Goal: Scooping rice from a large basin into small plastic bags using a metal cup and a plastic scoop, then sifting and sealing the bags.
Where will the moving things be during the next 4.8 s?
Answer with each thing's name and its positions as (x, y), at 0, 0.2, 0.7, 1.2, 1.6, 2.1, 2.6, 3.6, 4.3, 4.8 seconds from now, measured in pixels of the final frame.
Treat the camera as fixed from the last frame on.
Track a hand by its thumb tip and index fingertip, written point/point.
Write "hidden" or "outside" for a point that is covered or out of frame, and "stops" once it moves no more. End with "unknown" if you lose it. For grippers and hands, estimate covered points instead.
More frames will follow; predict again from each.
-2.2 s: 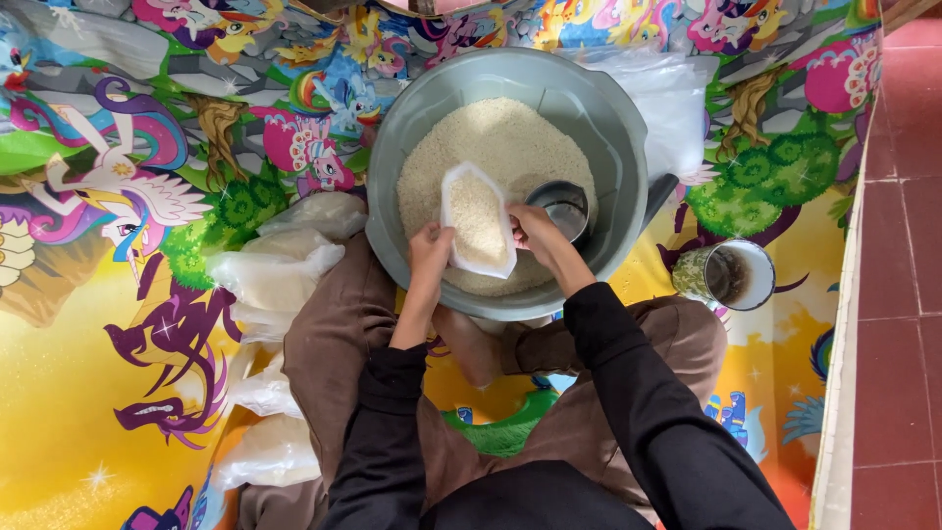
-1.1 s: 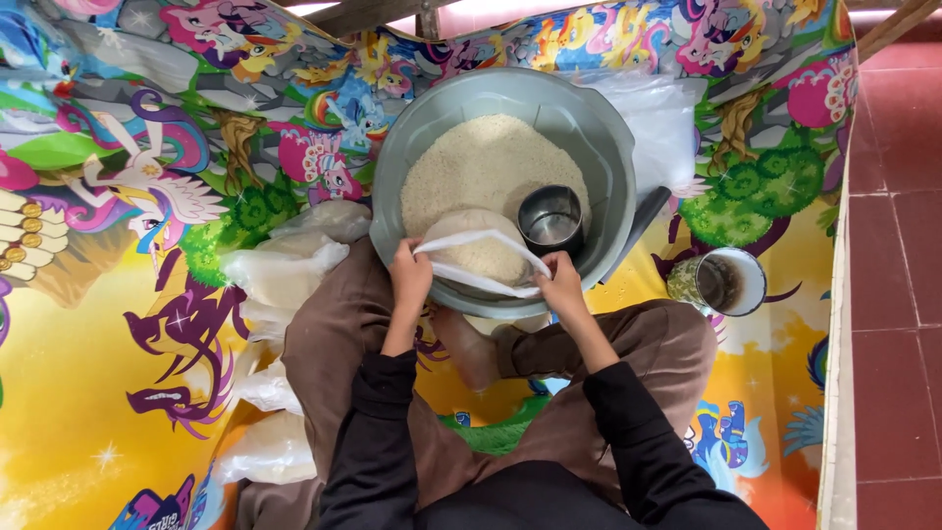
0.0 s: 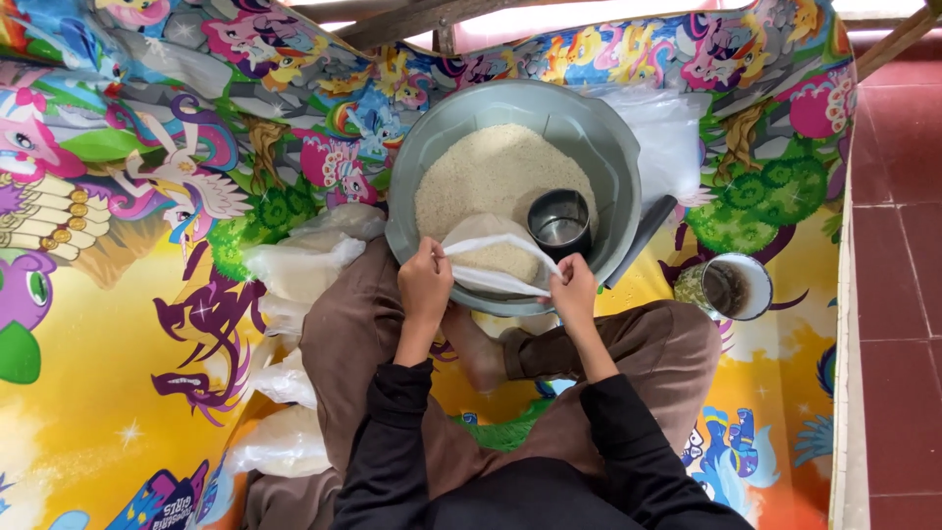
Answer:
left hand: (434, 257)/(438, 260) (427, 259)/(431, 260) (469, 259)/(471, 261) (443, 264)/(440, 263) (437, 291)/(436, 283) (461, 292)/(462, 286) (431, 269)/(437, 269) (432, 258)/(444, 251) (430, 272)/(441, 259) (429, 256)/(440, 238)
right hand: (549, 279)/(553, 274) (557, 286)/(555, 279) (547, 282)/(549, 278) (548, 286)/(548, 279) (553, 293)/(558, 292) (559, 295)/(561, 289) (563, 283)/(566, 276) (588, 282)/(599, 281) (620, 299)/(623, 287) (625, 306)/(627, 289)

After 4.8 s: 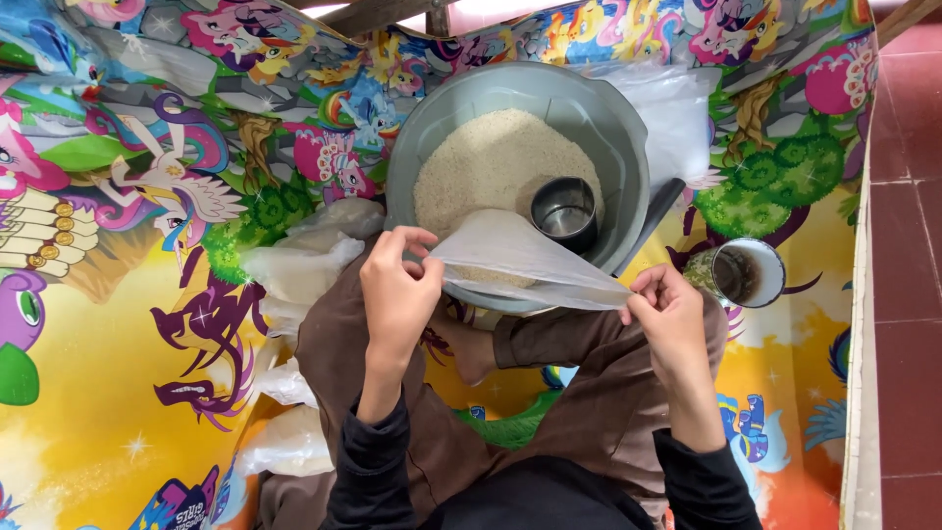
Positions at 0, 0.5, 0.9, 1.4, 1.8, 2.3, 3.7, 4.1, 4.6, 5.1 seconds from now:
clear plastic bag of rice: (497, 255) (505, 264) (505, 266) (503, 251) (501, 256) (497, 255) (492, 249) (494, 248) (486, 241) (486, 214)
left hand: (423, 264)/(433, 245) (393, 274)/(404, 260) (471, 285)/(473, 243) (443, 239)/(435, 279) (448, 258)/(438, 228) (481, 286)/(488, 251) (522, 289)/(517, 256) (520, 285)/(506, 262) (487, 247)/(485, 248) (480, 194)/(476, 210)
right hand: (630, 305)/(631, 288) (620, 326)/(626, 283) (542, 294)/(550, 262) (555, 236)/(560, 272) (567, 258)/(593, 234) (532, 288)/(516, 254) (542, 267)/(542, 268) (539, 268)/(538, 270) (552, 241)/(551, 245) (523, 187)/(517, 181)

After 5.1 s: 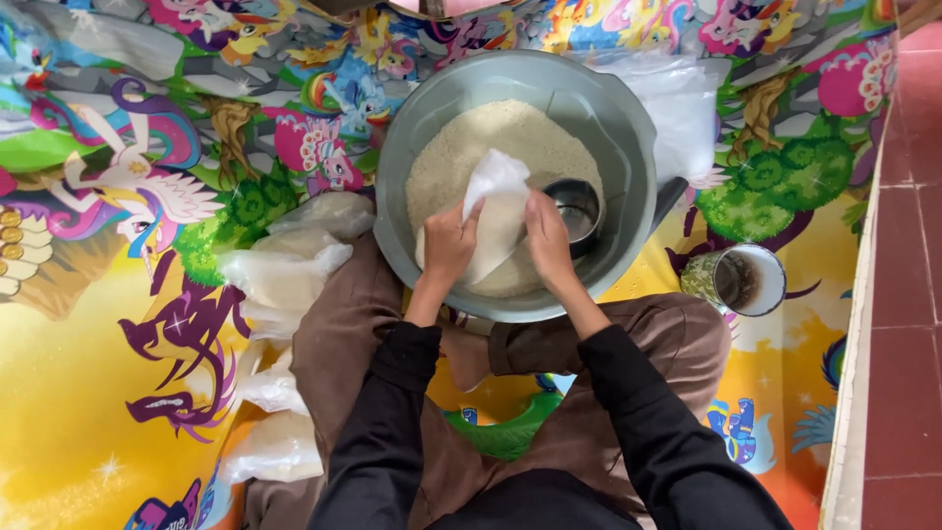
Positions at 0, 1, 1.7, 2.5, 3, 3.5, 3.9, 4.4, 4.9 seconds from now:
clear plastic bag of rice: (487, 224) (480, 194) (309, 233) (166, 458) (246, 398) (274, 380) (264, 374) (261, 387) (253, 374)
left hand: (481, 201)/(476, 216) (426, 156)/(457, 164) (235, 220)/(255, 202) (64, 498)/(111, 469) (200, 403)/(229, 388) (258, 375)/(282, 359) (280, 368)/(227, 388) (319, 343)/(271, 336) (318, 263)/(306, 243)
right hand: (529, 196)/(521, 187) (502, 237)/(501, 266) (519, 262)/(515, 262) (523, 268)/(522, 273) stops

